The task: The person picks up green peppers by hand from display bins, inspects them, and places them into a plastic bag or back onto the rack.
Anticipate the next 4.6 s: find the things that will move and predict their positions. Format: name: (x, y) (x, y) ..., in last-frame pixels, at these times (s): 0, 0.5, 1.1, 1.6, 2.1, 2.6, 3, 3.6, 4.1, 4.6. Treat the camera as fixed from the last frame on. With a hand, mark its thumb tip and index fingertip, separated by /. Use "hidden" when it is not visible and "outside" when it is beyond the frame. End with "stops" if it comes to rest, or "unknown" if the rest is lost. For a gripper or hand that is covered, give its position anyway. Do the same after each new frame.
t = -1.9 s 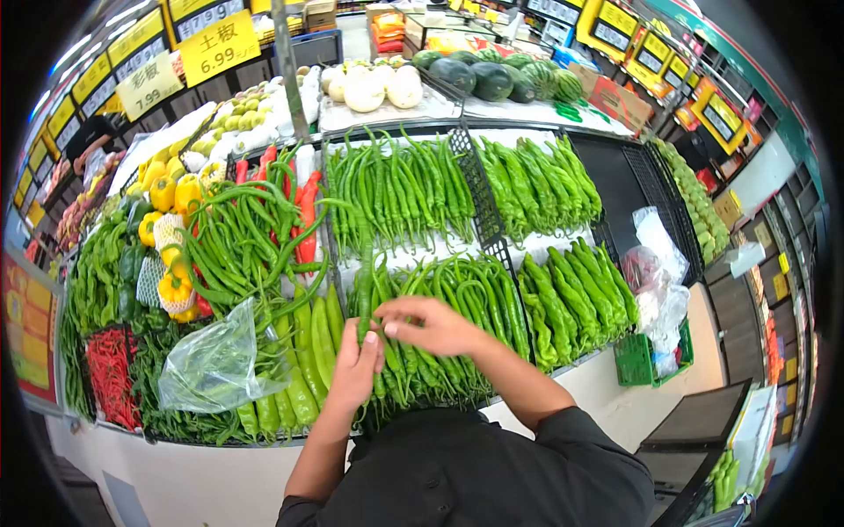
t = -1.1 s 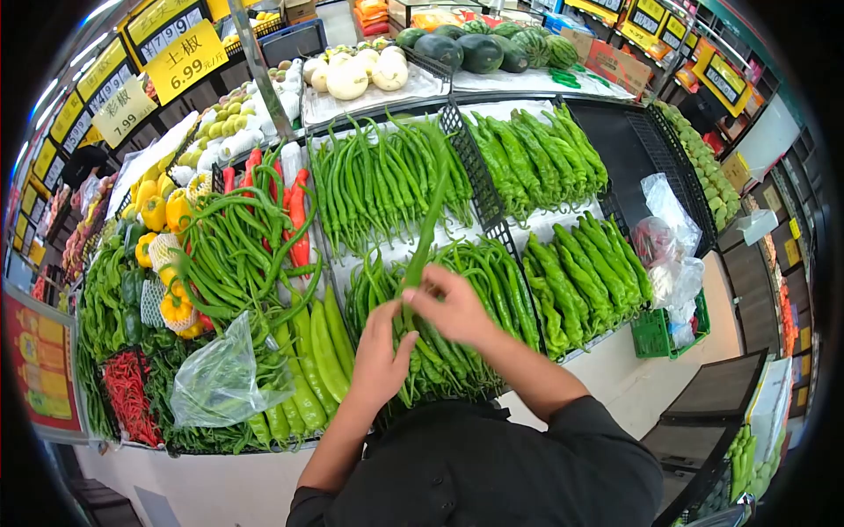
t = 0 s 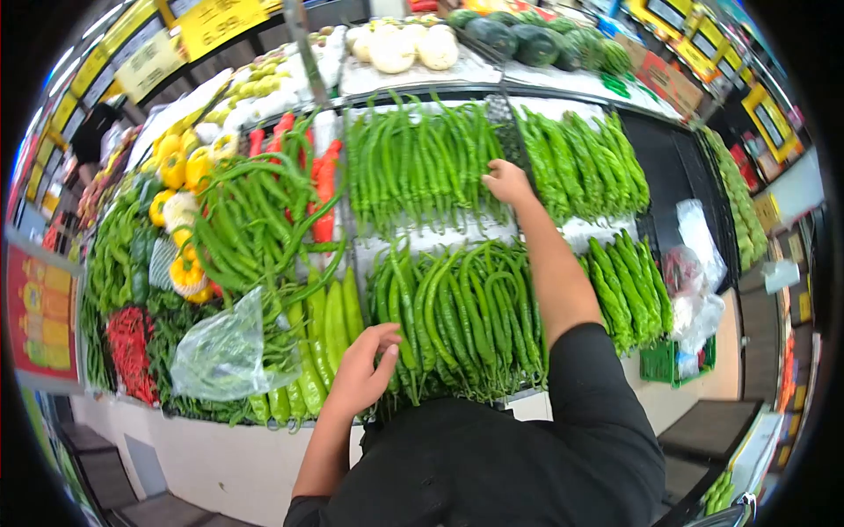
long curved green pepper: hidden hidden hidden (329, 142) (487, 194) (542, 108) (501, 141) (501, 153) hidden hidden
left hand: (394, 349)/(394, 326) (237, 262)/(240, 252) (289, 245)/(285, 238) (363, 250)/(373, 238) (510, 300)/(512, 276) (416, 332)/(420, 310) (377, 334)/(381, 322) (378, 337)/(382, 325) (239, 285)/(245, 270) (290, 212)/(285, 200)
right hand: (482, 177)/(491, 165) (539, 253)/(537, 236) (562, 329)/(562, 313) (479, 336)/(479, 305) (499, 316)/(505, 302) (534, 162)/(533, 170) (508, 185)/(516, 177) (502, 205)/(508, 195) (520, 241)/(527, 218) (546, 305)/(548, 281)

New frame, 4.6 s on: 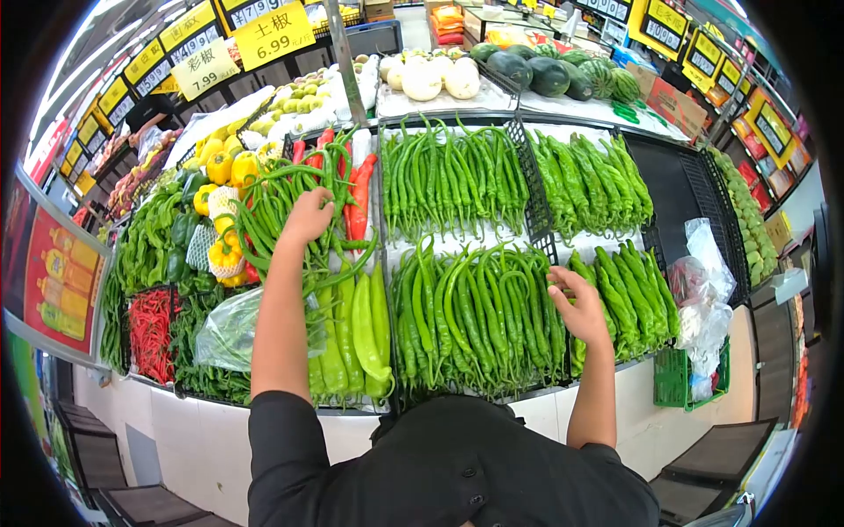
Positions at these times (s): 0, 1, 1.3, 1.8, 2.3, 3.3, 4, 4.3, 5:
long hooked green pepper: hidden hidden (308, 172) (276, 137) (416, 193) (523, 143) (518, 164) (517, 163) hidden
long green pepper: hidden hidden hidden (259, 145) (390, 202) (358, 197) (372, 208) (373, 216) (402, 230)
left hand: (331, 205)/(327, 196) (341, 208)/(333, 196) (345, 204)/(335, 189) (288, 162)/(286, 153) (436, 256)/(418, 249) (395, 251)/(386, 247) (396, 260)/(392, 254) (395, 266)/(393, 258) (420, 263)/(419, 259)
right hand: (552, 290)/(554, 270) (542, 293)/(541, 277) (546, 298)/(546, 282) (527, 302)/(525, 286) (445, 292)/(445, 259) (516, 181)/(512, 180) (519, 202)/(528, 193) (521, 206)/(530, 201) (491, 259)/(492, 236)

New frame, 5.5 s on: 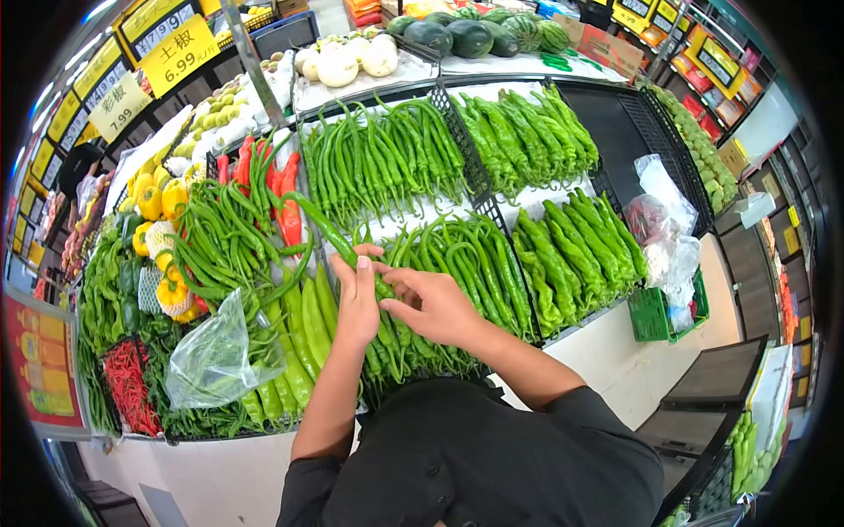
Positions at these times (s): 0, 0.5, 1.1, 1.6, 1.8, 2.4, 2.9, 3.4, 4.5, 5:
long green pepper: (331, 233) (416, 126) (436, 128) (439, 125) (439, 123) hidden hidden hidden hidden hidden
long curved green pepper: hidden hidden hidden hidden hidden hidden hidden hidden (331, 247) (353, 219)
long curved green pepper: hidden hidden hidden hidden hidden hidden hidden hidden (311, 247) (281, 235)
left hand: (361, 257)/(364, 254) (365, 270)/(357, 247) (366, 276)/(367, 263) (362, 283)/(367, 272) (365, 284)/(372, 275) (226, 303)/(235, 289) (257, 228)/(253, 228) (259, 230)/(253, 229) (383, 317)/(371, 309) (351, 302)/(343, 283)
right hand: (388, 304)/(387, 282) (439, 171)/(436, 168) (448, 169)/(456, 161) (443, 170)/(452, 166) (444, 172)/(453, 166) (489, 220)/(488, 206) (510, 265)/(508, 251) (515, 295)/(512, 284) (390, 353)/(388, 327) (411, 286)/(403, 280)

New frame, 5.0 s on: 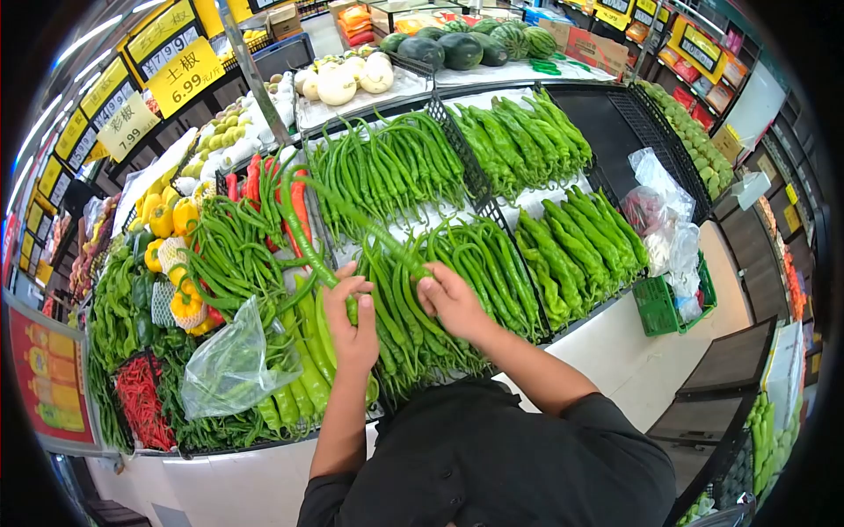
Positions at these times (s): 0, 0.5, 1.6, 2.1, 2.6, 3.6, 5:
long curved green pepper: (364, 221) (413, 134) hidden hidden hidden hidden hidden
long curved green pepper: (298, 236) (254, 236) (297, 225) (354, 235) (380, 192) (390, 155) hidden
left hand: (366, 297)/(357, 279) (327, 285)/(318, 269) (354, 286)/(356, 265) (356, 305)/(388, 257) (358, 302)/(356, 257) (337, 295)/(347, 273) (257, 226)/(251, 217)
right hand: (421, 281)/(413, 277) (426, 163)/(429, 155) (402, 230)/(398, 217) (393, 309)/(387, 303) (412, 248)/(404, 244) (404, 181)/(415, 177) (488, 247)/(486, 232)

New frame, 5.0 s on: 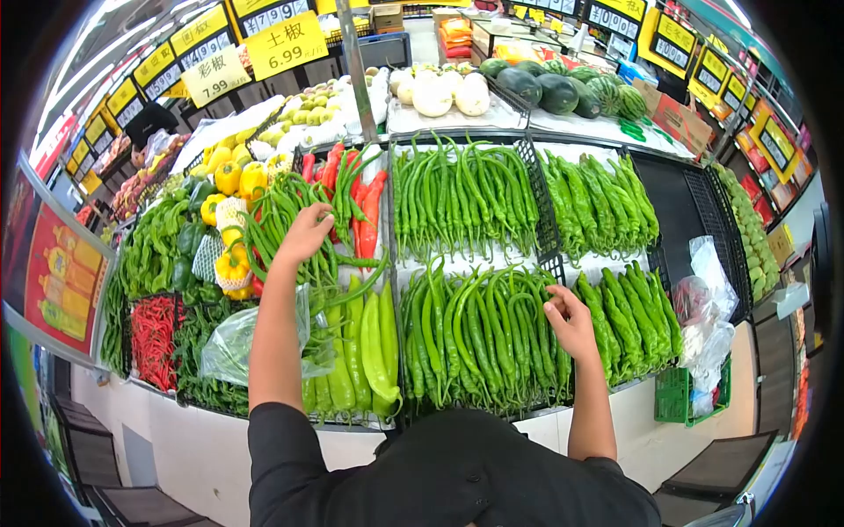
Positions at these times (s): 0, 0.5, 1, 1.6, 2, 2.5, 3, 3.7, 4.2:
curled green pepper: hidden hidden (297, 167) (408, 296) (481, 206) (490, 176) (496, 186) hidden hidden
long bent green pepper: hidden hidden (277, 163) (386, 281) (362, 267) (356, 266) (372, 267) (389, 276) (403, 251)
left hand: (330, 218)/(325, 206) (332, 191)/(308, 185) (288, 148)/(289, 145) (396, 283)/(400, 267) (368, 269)/(375, 258) (363, 268)/(366, 258) (379, 270)/(382, 261) (393, 279)/(402, 271) (392, 282)/(402, 266)
right hand: (546, 306)/(549, 290) (553, 316)/(555, 301) (530, 303)/(529, 286) (455, 346)/(451, 330) (500, 254)/(502, 247) (502, 200)/(510, 198) (507, 210)/(512, 205) (440, 345)/(435, 328) (458, 310)/(459, 313)

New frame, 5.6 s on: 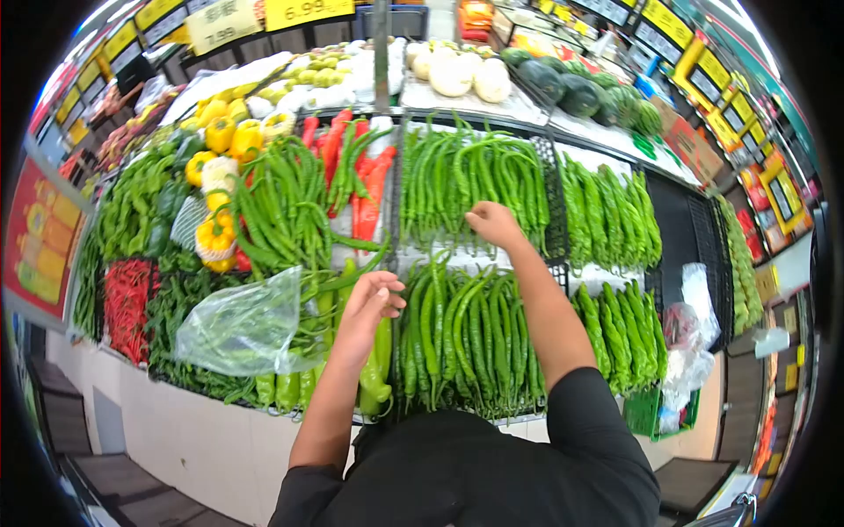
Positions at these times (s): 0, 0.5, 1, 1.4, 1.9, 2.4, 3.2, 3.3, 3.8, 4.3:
long hooked green pepper: hidden hidden hidden (329, 154) (495, 289) (467, 277) (435, 151) (439, 151) (431, 157) hidden
left hand: (383, 290)/(392, 279) (281, 206)/(275, 195) (305, 188)/(303, 186) (287, 133)/(292, 122) (431, 245)/(436, 218) (449, 274)/(442, 237) (427, 183)/(419, 167) (430, 174)/(422, 160) (422, 195)/(431, 172) (366, 175)/(380, 164)
right hand: (467, 216)/(473, 214) (532, 311)/(526, 301) (553, 357)/(552, 346) (525, 351)/(520, 337) (456, 389)/(460, 326) (446, 369)/(455, 371) (464, 335)/(461, 322) (468, 335)/(464, 322) (467, 333)/(462, 323) (467, 351)/(462, 340)

